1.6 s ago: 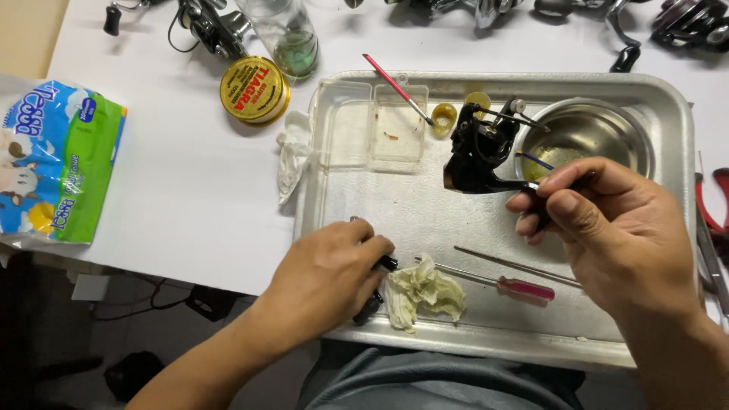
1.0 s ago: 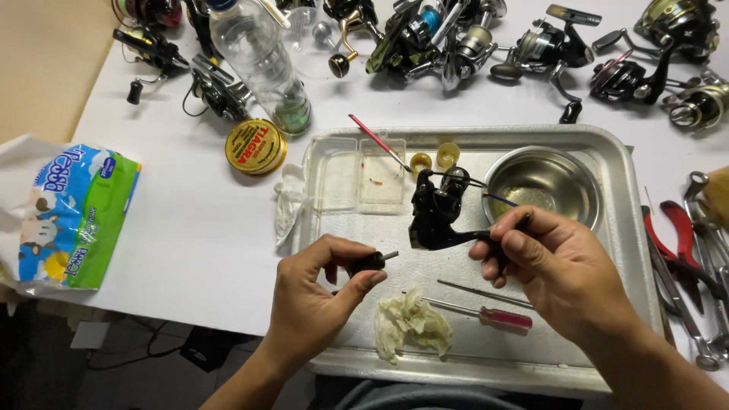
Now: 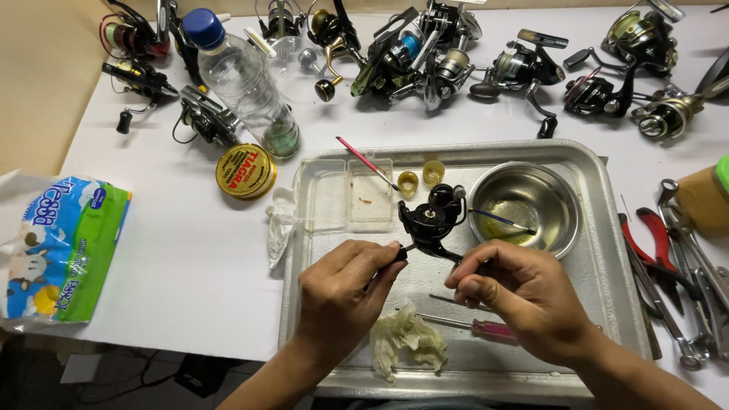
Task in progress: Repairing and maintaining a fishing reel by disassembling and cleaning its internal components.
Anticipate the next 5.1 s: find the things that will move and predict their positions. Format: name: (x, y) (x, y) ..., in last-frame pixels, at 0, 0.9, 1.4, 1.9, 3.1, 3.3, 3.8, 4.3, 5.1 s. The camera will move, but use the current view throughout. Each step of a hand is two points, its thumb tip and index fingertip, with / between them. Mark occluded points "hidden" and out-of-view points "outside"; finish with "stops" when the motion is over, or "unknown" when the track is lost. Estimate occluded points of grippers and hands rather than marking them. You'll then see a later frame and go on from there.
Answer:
black spinning reel body: (429, 222) (427, 232) (429, 223) (418, 226) (288, 254) (313, 261) (398, 244) (400, 236) (399, 235)
black reel crank handle: (387, 265) (383, 277) (409, 279) (417, 279) (308, 305) (327, 321) (393, 310) (371, 307) (369, 298)
small handle screw cap: hidden hidden hidden hidden (355, 274) (396, 273) (431, 257) (427, 252) (425, 250)
left hand: (403, 262)/(398, 251) (404, 266)/(392, 254) (407, 270)/(404, 243) (409, 256)/(401, 235) (277, 265)/(306, 224) (305, 279)/(334, 245) (399, 264)/(427, 239) (409, 255)/(415, 233) (410, 256)/(411, 225)
right hand: (464, 283)/(457, 284) (457, 306)/(450, 307) (468, 293)/(458, 295) (445, 297)/(434, 298) (359, 279)/(355, 274) (396, 286)/(392, 269) (429, 275)/(435, 263) (432, 264)/(435, 249) (432, 261)/(431, 249)

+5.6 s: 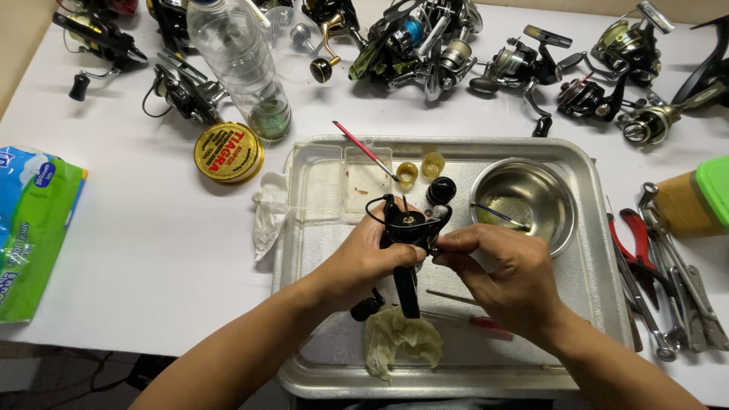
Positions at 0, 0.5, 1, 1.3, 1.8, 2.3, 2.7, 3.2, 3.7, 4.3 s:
black spinning reel body: (407, 231) (409, 235) (405, 233) (406, 232) (406, 228) (429, 204) (427, 203) (433, 208) (441, 208) (431, 205)
black reel crank handle: (369, 298) (365, 303) (363, 303) (363, 303) (364, 299) (387, 254) (392, 253) (390, 227) (398, 227) (392, 245)
small handle screw cap: (435, 249) (435, 250) (432, 248) (432, 249) (433, 243) (449, 218) (447, 219) hidden hidden hidden
left hand: (421, 253)/(414, 222) (424, 257)/(418, 228) (419, 255)/(417, 222) (415, 256)/(415, 224) (414, 243)/(413, 217) (412, 216)/(399, 174) (437, 244)/(424, 198) (427, 237)/(434, 217) (444, 243)/(457, 237) (424, 240)/(432, 227)
right hand: (439, 254)/(442, 247) (436, 254)/(439, 258) (437, 251)/(432, 256) (435, 255)/(433, 251) (436, 245)/(432, 244) (450, 216)/(448, 228) (448, 221)/(448, 227) (443, 230)/(446, 230) (436, 240)/(441, 244) (446, 223)/(435, 232)

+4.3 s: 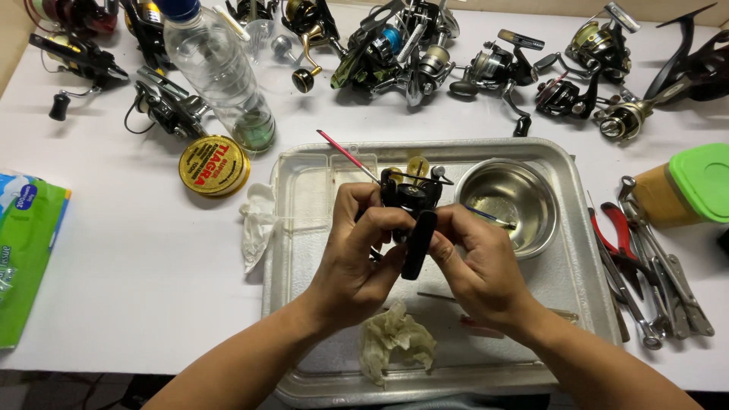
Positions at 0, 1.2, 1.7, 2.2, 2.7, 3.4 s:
black reel crank handle: (377, 247) (384, 256) (384, 255) (388, 257) (388, 259) (391, 248)
left hand: (408, 241)/(415, 228) (411, 245)/(396, 241) (420, 241)/(395, 240) (417, 242)/(394, 243) (414, 242)/(395, 243) (401, 216)/(407, 204)
right hand: (429, 223)/(419, 233) (430, 226)/(434, 231) (418, 234)/(423, 227) (431, 223)/(431, 236) (434, 224)/(426, 238) (448, 204)/(443, 218)

